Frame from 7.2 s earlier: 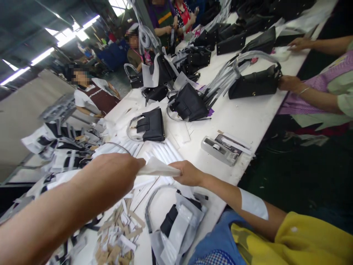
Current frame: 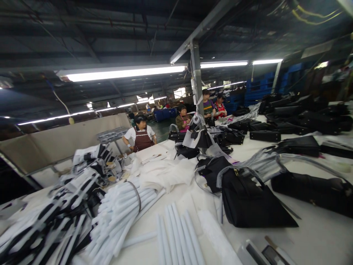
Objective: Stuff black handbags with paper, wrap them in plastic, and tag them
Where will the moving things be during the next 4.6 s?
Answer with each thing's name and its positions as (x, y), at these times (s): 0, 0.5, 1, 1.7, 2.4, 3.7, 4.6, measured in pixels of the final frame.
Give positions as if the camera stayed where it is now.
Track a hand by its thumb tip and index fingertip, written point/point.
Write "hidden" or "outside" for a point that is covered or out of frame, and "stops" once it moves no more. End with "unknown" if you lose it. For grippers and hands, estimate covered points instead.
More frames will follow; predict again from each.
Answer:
small bunch of white foam tubes: hidden outside outside outside outside outside (172, 236)

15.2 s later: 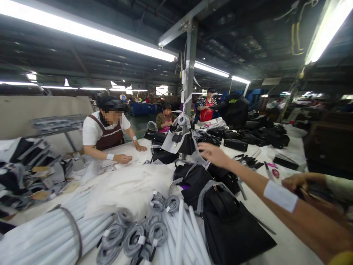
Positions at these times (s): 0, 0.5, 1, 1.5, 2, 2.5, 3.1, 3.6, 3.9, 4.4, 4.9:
bunch of coiled gray straps: (164, 202) (164, 202) (164, 202) (164, 201) (161, 213) (153, 159) (138, 160) (138, 160) (138, 160) hidden hidden
right hand: (202, 151)/(196, 149) (199, 238)/(191, 236) (174, 219)/(170, 217) (170, 213)/(165, 206) (159, 235)/(152, 222) (148, 164)/(152, 151) outside outside outside outside unknown

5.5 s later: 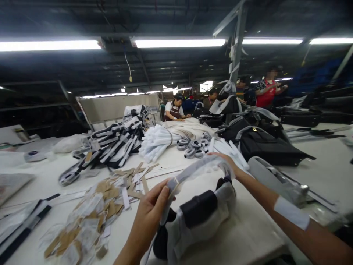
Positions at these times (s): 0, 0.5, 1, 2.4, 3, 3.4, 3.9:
black handbag wrapped in white foam: (200, 217) (191, 216) (179, 213) (234, 259) (240, 242) (248, 221) (239, 220)
coiled gray strap: (190, 153) (191, 154) (273, 171) (193, 181) (185, 170) (192, 168) (189, 174)
right hand: (211, 159)/(207, 156) (190, 158)/(190, 156) (249, 189)/(254, 175) (187, 204)/(185, 186) (317, 209)/(303, 198) (319, 201)/(314, 199) (321, 203)/(311, 196)

